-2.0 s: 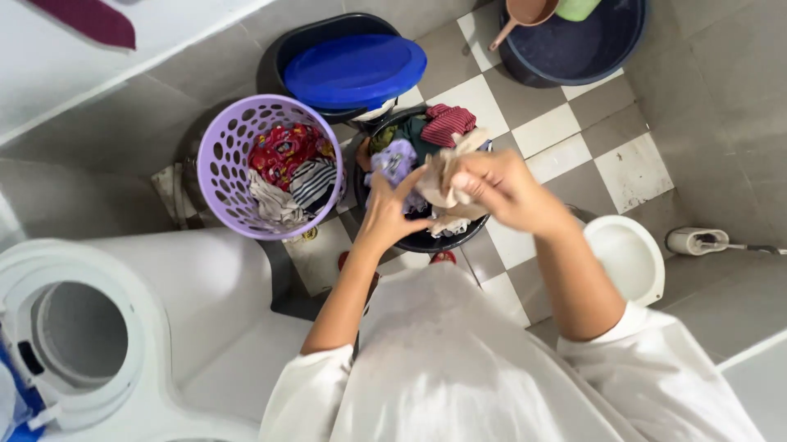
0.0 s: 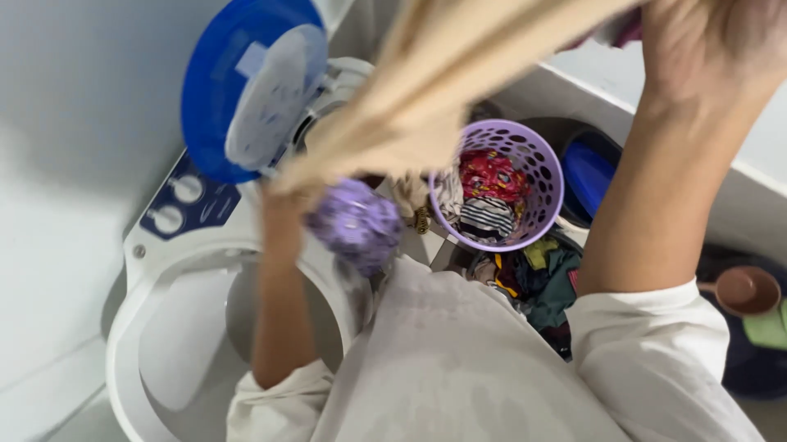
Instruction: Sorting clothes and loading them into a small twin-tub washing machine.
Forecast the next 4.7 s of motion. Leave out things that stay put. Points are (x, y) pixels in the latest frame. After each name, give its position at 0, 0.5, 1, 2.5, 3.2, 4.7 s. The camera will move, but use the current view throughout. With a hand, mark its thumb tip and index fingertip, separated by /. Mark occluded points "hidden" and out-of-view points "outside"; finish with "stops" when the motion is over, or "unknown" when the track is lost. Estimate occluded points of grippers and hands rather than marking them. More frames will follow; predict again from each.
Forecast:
purple patterned garment: (357, 223) (288, 235) (285, 226) (286, 210) (294, 148) (360, 109)
beige garment: (418, 98) (323, 148) (307, 142) (350, 197) hidden (329, 175)
left hand: (291, 185)/(302, 178) (208, 190)/(225, 182) (243, 206)/(246, 199) (280, 216)/(280, 222) (254, 165)/(240, 149) (358, 152)/(354, 141)

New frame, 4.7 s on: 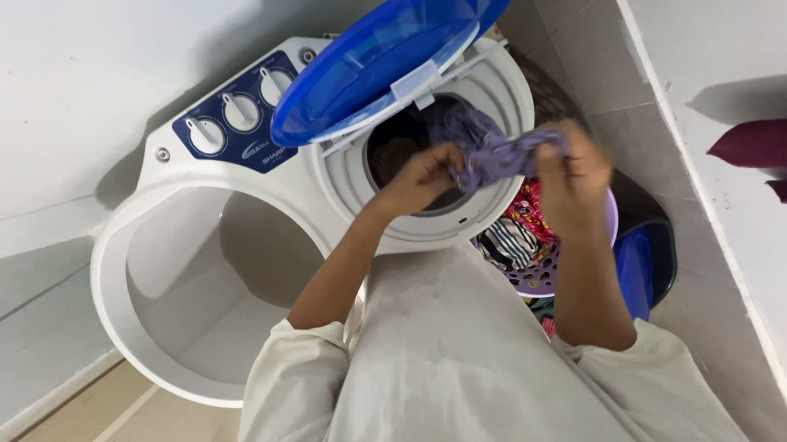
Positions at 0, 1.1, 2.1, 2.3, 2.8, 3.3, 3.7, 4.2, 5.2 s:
purple patterned garment: (492, 150) (387, 307) stops
taupe brown garment: hidden hidden (463, 305) (463, 305) (463, 305) (463, 305) (447, 312) (464, 359) outside
left hand: (452, 178)/(457, 168) (391, 215)/(390, 209) (482, 408)/(474, 401) (485, 402)/(477, 392) (448, 370)/(451, 361) (438, 326)/(432, 311) (443, 319)/(433, 316) (450, 362)/(446, 362) outside
right hand: (546, 136)/(534, 141) (471, 142)/(471, 134) outside outside (447, 427)/(448, 426) (434, 381)/(435, 378) (433, 378)/(433, 377) (461, 391)/(452, 380) outside

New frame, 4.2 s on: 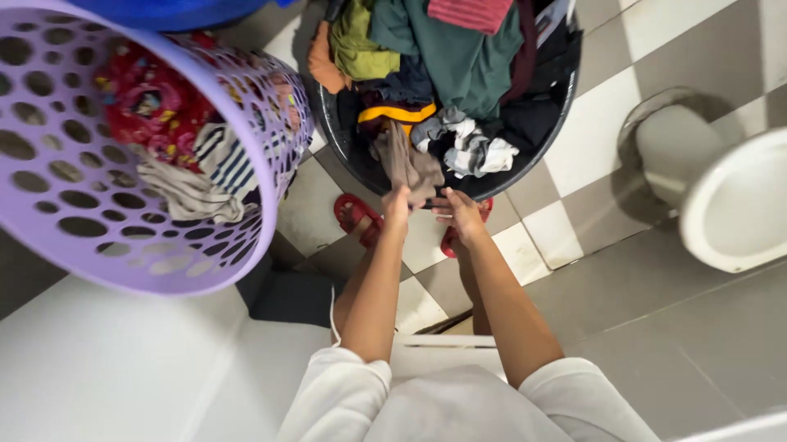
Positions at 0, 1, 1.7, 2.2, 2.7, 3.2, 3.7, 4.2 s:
taupe brown garment: (408, 166) (429, 355) outside outside (60, 371) (82, 367) (82, 367) hidden
left hand: (410, 188)/(414, 191) (355, 383)/(355, 316) outside outside outside outside outside (348, 309)/(345, 298)
right hand: (448, 187)/(440, 189) outside/(459, 404) unknown

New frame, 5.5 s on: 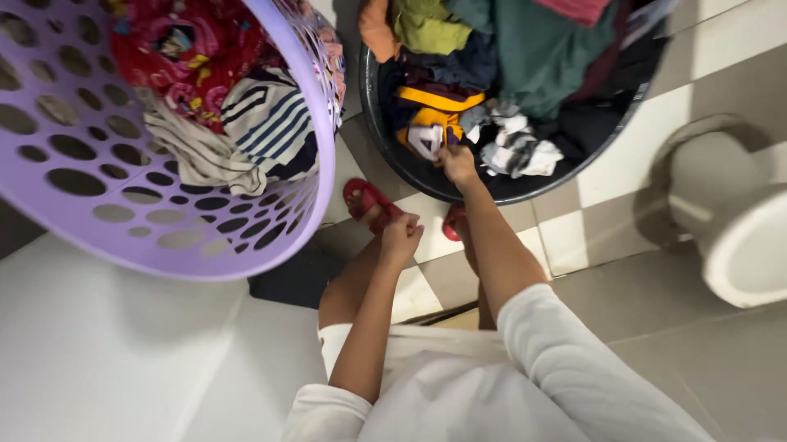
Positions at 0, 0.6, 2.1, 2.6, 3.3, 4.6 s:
yellow and purple jersey: (437, 123) (495, 251) outside outside (39, 431) (119, 303)
left hand: (423, 226)/(417, 218) (436, 298)/(420, 264) unknown
right hand: (441, 151)/(438, 155) (547, 309)/(539, 306) outside outside (107, 403)/(92, 374) outside

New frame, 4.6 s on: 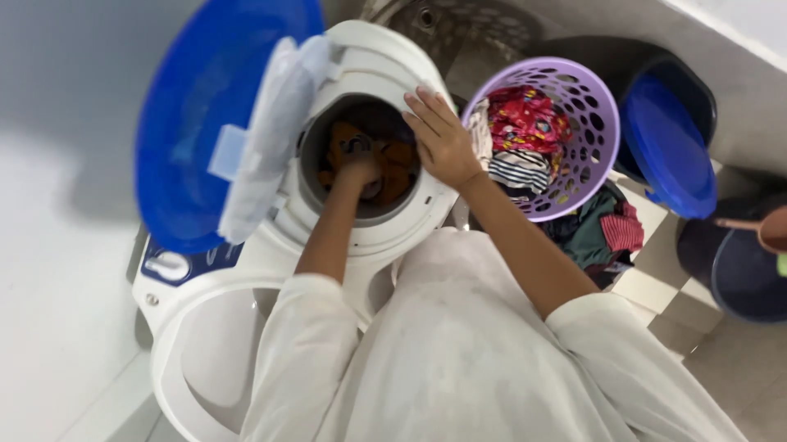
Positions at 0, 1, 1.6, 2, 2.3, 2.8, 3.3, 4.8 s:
orange-brown cloth: (522, 167) (522, 167) (522, 167) (522, 167) (507, 180) (494, 184) (491, 296) (478, 278)
dark floral garment: hidden (537, 273) (537, 273) (537, 273) (537, 273) (537, 273) (543, 275) (595, 325)
left hand: (375, 168)/(373, 163) (537, 288)/(529, 287) (517, 319)/(513, 314) (509, 261)/(515, 244) (510, 210)/(526, 195) (514, 211)/(521, 200) (501, 301)/(493, 293) (482, 298)/(478, 292)
right hand: (422, 144)/(406, 119) (515, 341)/(515, 337) (516, 344)/(515, 341) (504, 317)/(503, 314) (497, 308)/(496, 303) (495, 301)/(495, 298) (508, 274)/(508, 272) (544, 328)/(550, 321)

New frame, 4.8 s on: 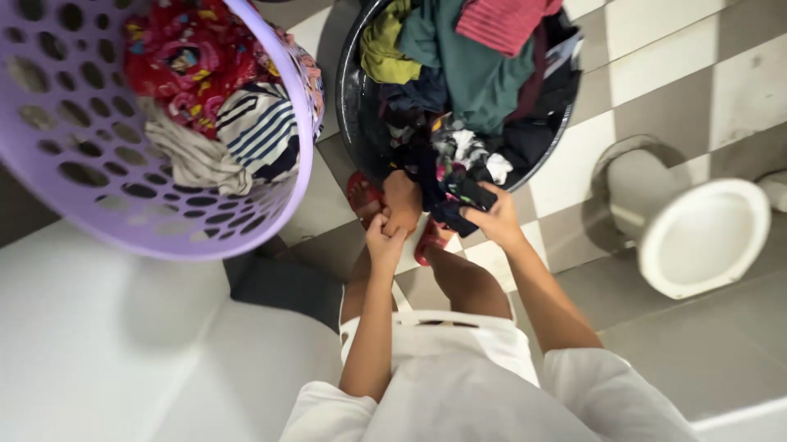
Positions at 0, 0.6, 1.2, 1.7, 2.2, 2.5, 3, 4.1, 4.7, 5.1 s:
orange-brown cloth: (401, 200) (405, 261) (146, 421) outside outside outside hidden (69, 312) (149, 251) hidden
dark floral garment: (453, 190) outside hidden hidden outside outside outside hidden hidden hidden
left hand: (403, 228)/(392, 227) (428, 350)/(418, 312) outside outside outside outside outside outside (140, 288)/(143, 274) outside/(25, 394)
right hand: (463, 212)/(466, 196) (551, 336)/(523, 289) outside unknown

